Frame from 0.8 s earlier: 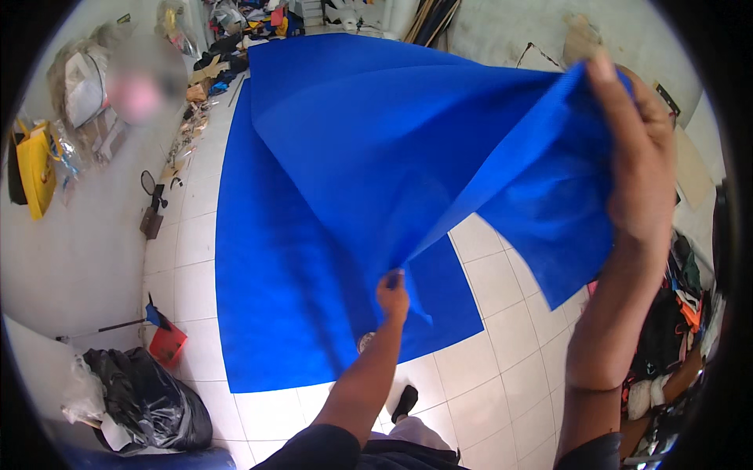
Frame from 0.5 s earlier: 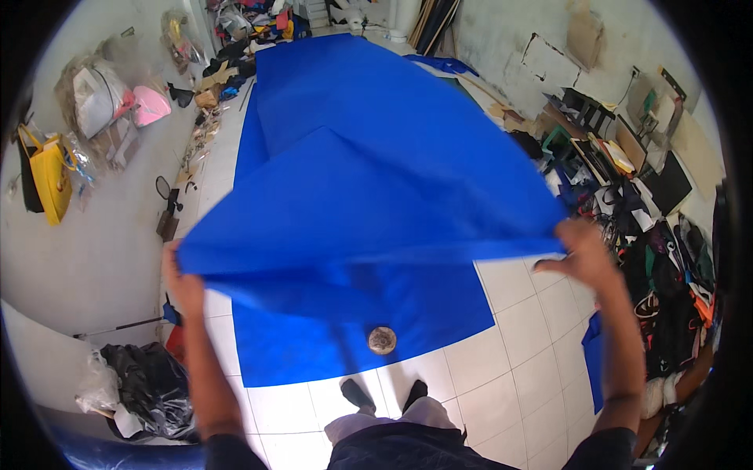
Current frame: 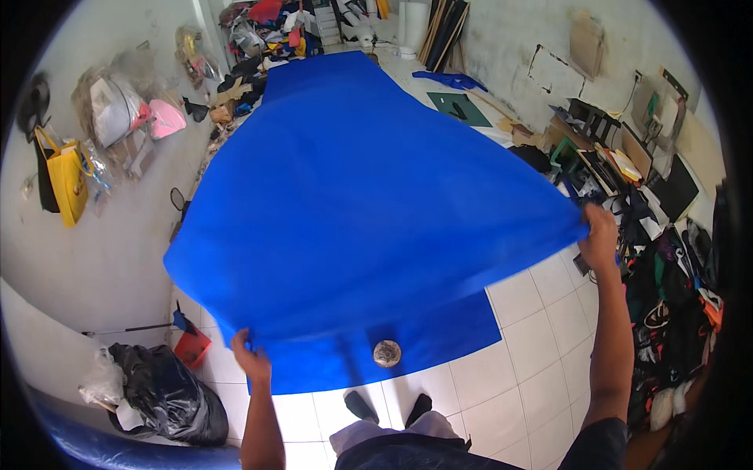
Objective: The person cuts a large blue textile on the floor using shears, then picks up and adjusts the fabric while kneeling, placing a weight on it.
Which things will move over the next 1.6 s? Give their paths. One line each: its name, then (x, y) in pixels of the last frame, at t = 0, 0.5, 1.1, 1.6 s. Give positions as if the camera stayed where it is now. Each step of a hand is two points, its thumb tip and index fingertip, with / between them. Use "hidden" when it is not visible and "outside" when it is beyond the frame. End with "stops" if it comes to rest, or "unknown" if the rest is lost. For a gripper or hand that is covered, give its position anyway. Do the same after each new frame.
large blue fabric sheet: (359, 200) (343, 219) (369, 239) (386, 291)
left hand: (255, 343)/(249, 332) (245, 379)/(241, 365) (284, 393)/(286, 387) (297, 380)/(292, 375)
right hand: (586, 225)/(590, 220) (525, 317)/(522, 313) (526, 334)/(527, 328) (497, 328)/(494, 314)

